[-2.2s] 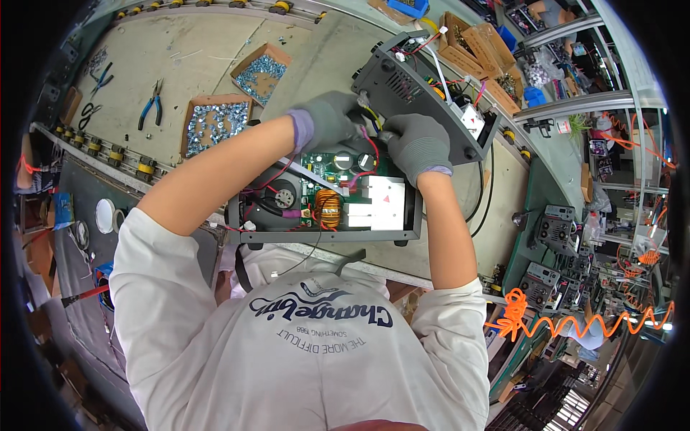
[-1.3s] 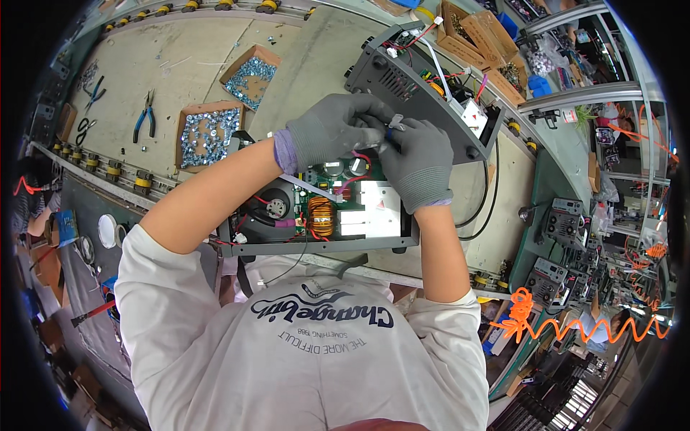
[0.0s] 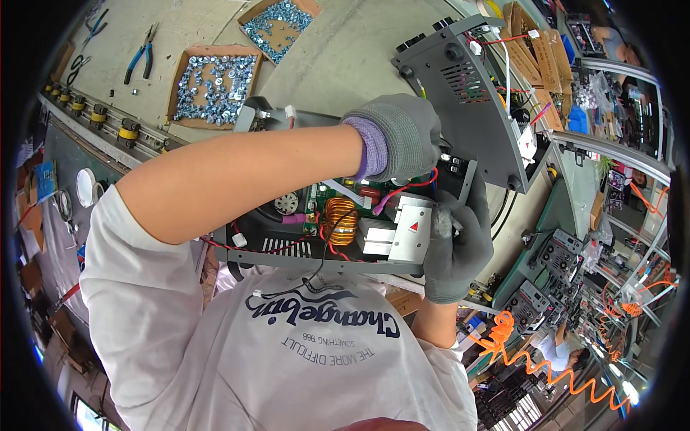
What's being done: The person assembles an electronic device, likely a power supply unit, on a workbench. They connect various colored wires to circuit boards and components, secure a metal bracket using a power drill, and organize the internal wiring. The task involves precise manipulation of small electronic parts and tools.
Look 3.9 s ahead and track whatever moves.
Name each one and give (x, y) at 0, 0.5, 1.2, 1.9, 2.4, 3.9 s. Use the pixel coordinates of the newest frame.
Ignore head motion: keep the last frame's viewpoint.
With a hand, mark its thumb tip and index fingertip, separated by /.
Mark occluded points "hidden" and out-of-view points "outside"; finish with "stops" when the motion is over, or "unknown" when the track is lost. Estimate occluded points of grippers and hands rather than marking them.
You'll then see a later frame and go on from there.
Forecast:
red wire with purple connector: (410, 186) (410, 186) (410, 186) (410, 186) (410, 186) (441, 193)
power cord leads with yellow-green wire: (443, 145) (464, 108) (433, 163) (434, 160) (431, 147) hidden
left hand: (425, 153)/(417, 149) (437, 161)/(437, 149) (421, 158)/(415, 151) (423, 159)/(415, 149) (399, 147)/(401, 134) (437, 174)/(440, 165)
right hand: (442, 211)/(445, 190) (452, 202)/(455, 192) (444, 184)/(469, 170) (442, 185)/(461, 169) (423, 195)/(450, 166) (468, 195)/(474, 191)

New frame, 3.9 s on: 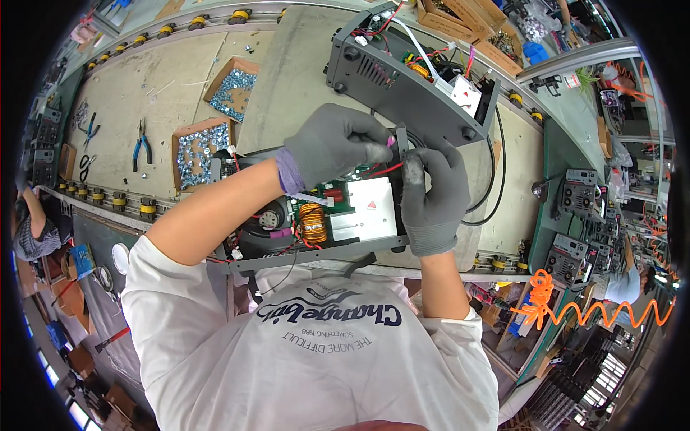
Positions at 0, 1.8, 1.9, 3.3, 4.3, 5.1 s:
red wire with purple connector: (386, 169) (386, 170) (386, 171) (391, 166) hidden (364, 178)
left hand: (382, 156)/(385, 149) (354, 150)/(368, 136) (353, 150)/(366, 136) (384, 149)/(383, 135) (358, 157)/(364, 146) (364, 149)/(381, 132)
right hand: (414, 161)/(418, 155) (404, 162)/(410, 164) (406, 162)/(411, 165) (410, 158)/(408, 156) (399, 162)/(411, 137) (403, 181)/(421, 157)

